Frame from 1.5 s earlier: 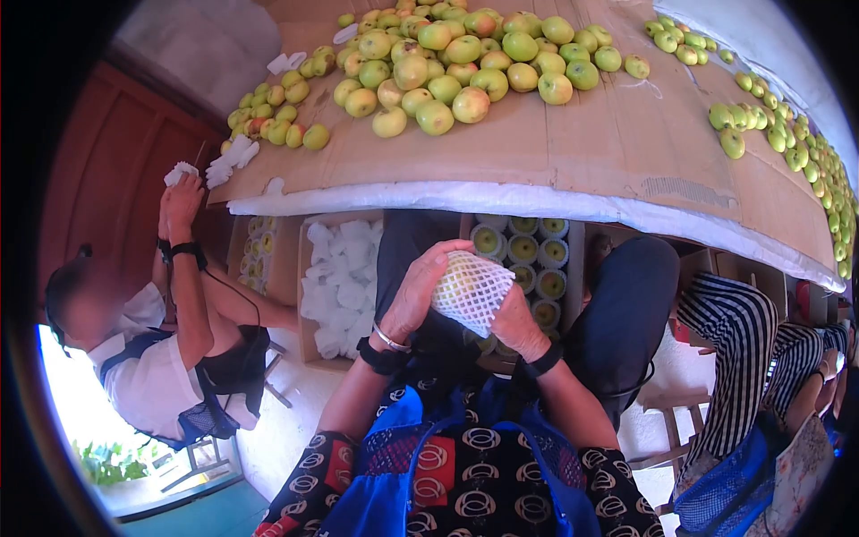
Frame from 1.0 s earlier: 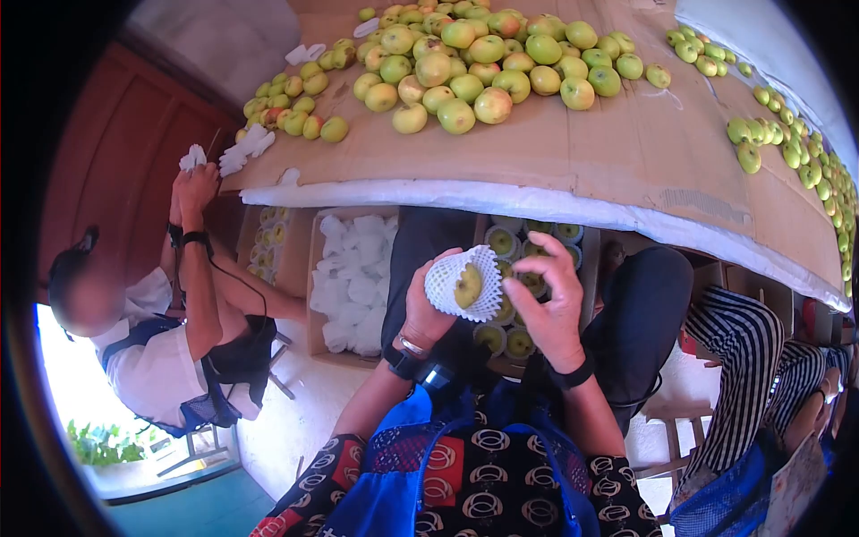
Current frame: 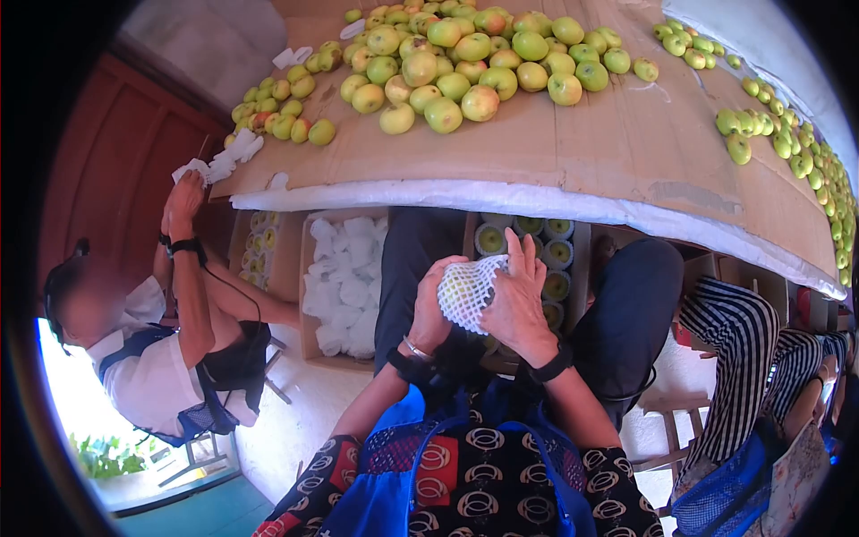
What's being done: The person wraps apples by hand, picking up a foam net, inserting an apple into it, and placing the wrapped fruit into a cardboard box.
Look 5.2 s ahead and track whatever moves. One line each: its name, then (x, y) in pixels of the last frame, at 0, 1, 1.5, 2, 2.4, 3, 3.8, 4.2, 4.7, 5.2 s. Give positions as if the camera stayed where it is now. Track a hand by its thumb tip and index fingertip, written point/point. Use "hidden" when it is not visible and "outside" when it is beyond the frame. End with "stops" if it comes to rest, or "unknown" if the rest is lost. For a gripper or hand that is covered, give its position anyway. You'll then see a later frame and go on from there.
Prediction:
yellow-green apple: (466, 291) (468, 291) (470, 301) (457, 298) (448, 287) (441, 274) (470, 286) (453, 295) (453, 294) (441, 291)
white foam net: (468, 293) (461, 291) (462, 300) (456, 307) (447, 291) (438, 283) (461, 287) (448, 298) (451, 296) (435, 291)
left hand: (438, 267)/(462, 255) (447, 275)/(460, 264) (457, 282)/(476, 280) (434, 276)/(465, 261) (421, 268)/(451, 264) (407, 263)/(438, 251) (427, 264)/(459, 256) (426, 270)/(458, 267) (423, 277)/(446, 269) (412, 271)/(443, 263)
right hand: (478, 307)/(491, 279) (462, 304)/(475, 266) (460, 316)/(466, 271) (492, 278)/(484, 275) (470, 299)/(477, 281) (453, 325)/(459, 308) (451, 311)/(489, 242) (441, 323)/(460, 257) (441, 330)/(473, 251) (424, 322)/(451, 260)

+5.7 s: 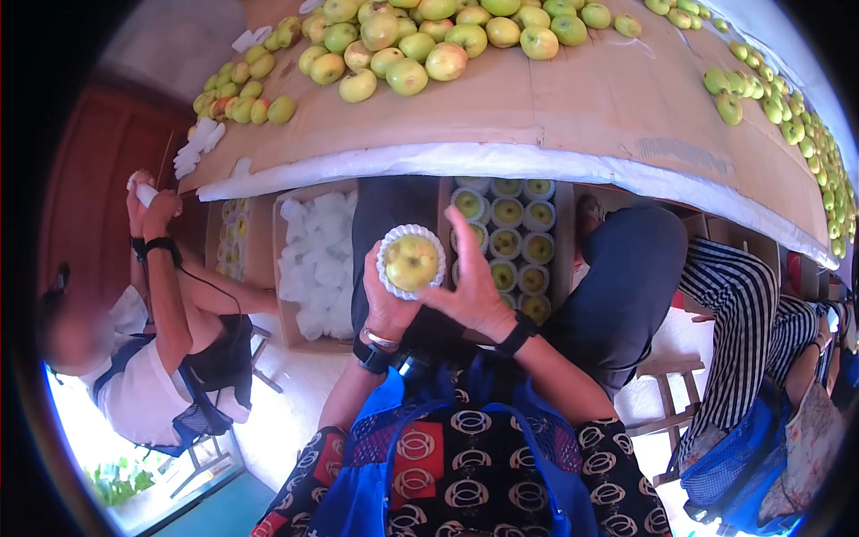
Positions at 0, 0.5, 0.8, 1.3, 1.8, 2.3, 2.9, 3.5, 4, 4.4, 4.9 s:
yellow-green apple: (411, 262) (420, 268) (418, 270) (485, 227) hidden hidden hidden hidden hidden hidden hidden
white foam net: (411, 264) (420, 269) (419, 273) (485, 229) hidden hidden hidden hidden hidden hidden hidden
left hand: (374, 246)/(405, 233) (388, 247)/(427, 236) (384, 255)/(424, 240) (410, 240)/(443, 238) (360, 244)/(359, 232) (361, 231)/(362, 225) (359, 232)/(360, 227) (353, 233)/(353, 227) (360, 315)/(361, 301) (356, 300)/(352, 283) (295, 290)/(295, 285)
right hand: (416, 290)/(453, 212) (436, 272)/(433, 264) (432, 279)/(430, 272) (495, 229)/(490, 228) (528, 187)/(529, 191) (507, 182)/(512, 180) (516, 183)/(518, 183) (516, 204)/(517, 212) (459, 274)/(460, 276) (454, 287)/(455, 283) (451, 290)/(452, 286)

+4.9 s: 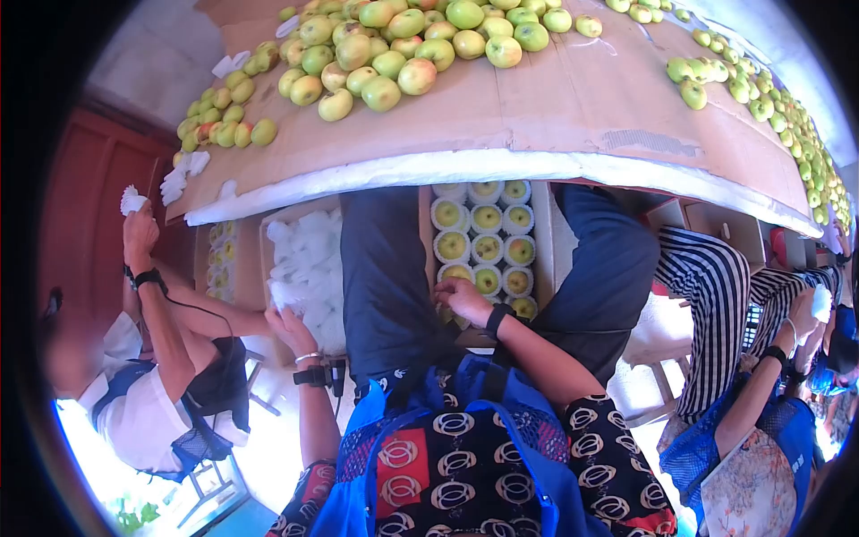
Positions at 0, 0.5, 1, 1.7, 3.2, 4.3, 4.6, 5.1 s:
white foam net: (283, 294) (393, 286) (421, 289) (458, 270) (463, 275) (474, 255) (472, 249) (474, 242)
left hand: (287, 307)/(286, 303) (389, 284)/(391, 256) (410, 275)/(409, 274) (449, 267)/(450, 259) (456, 279)/(459, 249) (451, 252)/(457, 247) (444, 243)/(447, 239) (455, 265)/(459, 255)
right hand: (435, 297)/(436, 293) (411, 279)/(408, 266) (439, 273)/(424, 272) (467, 260)/(461, 263) (479, 261)/(465, 258) (506, 249)/(500, 242) (505, 246)/(501, 238) (509, 234)/(508, 230)

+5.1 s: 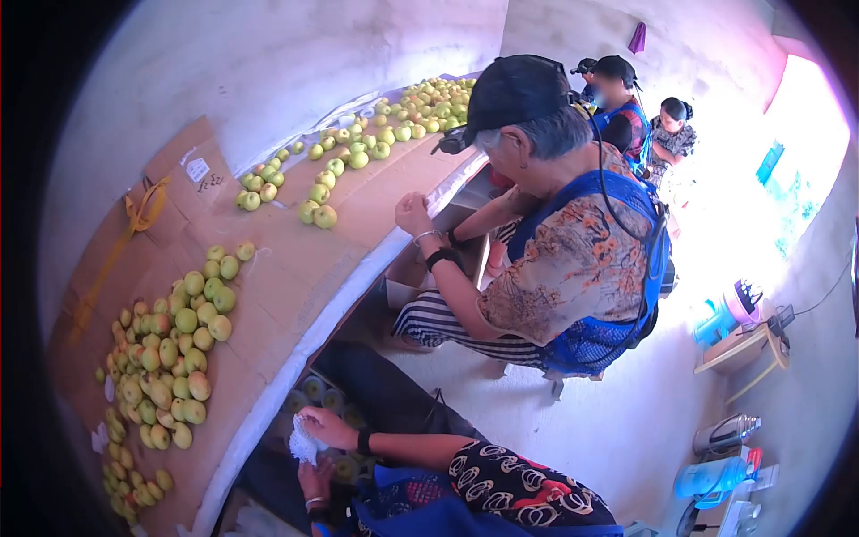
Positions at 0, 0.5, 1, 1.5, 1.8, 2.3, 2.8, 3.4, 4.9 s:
white foam net: (305, 442) (274, 434) (264, 457) (260, 459) (273, 443) (274, 438) (282, 444) (294, 435) (280, 453)
left hand: (318, 462)/(315, 455) (261, 475)/(266, 457) (251, 473)/(240, 457) (242, 470)/(243, 458) (275, 457)/(265, 461) (282, 459)/(262, 451) (274, 460)/(254, 453) (305, 457)/(244, 426) (292, 466)/(269, 456)
right hand: (303, 422)/(302, 420) (287, 425)/(282, 419) (290, 458)/(286, 454) (284, 434)/(269, 393) (278, 473)/(268, 405) (276, 453)/(275, 383) (284, 427)/(276, 408) (291, 458)/(277, 452) (291, 461)/(282, 455)

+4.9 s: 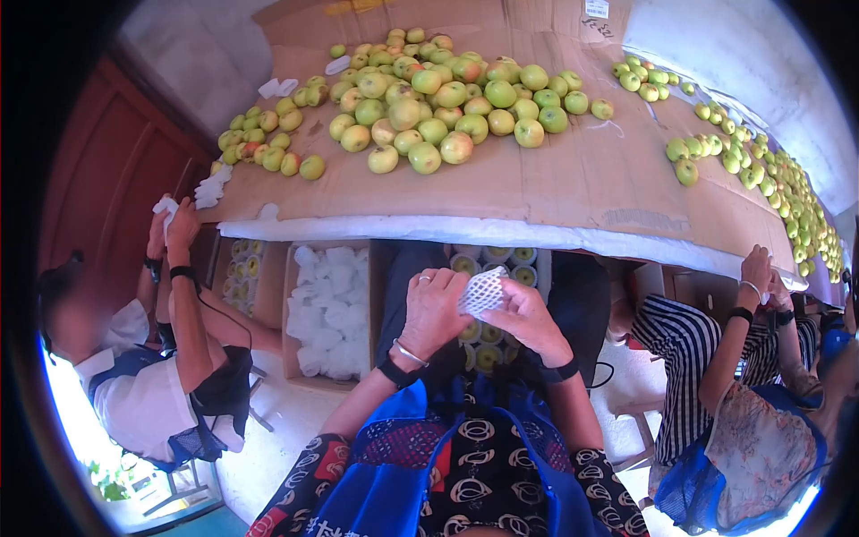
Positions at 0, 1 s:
left hand: (471, 308)/(466, 280) (466, 311)/(466, 261)
right hand: (486, 313)/(483, 297) (461, 315)/(466, 282)

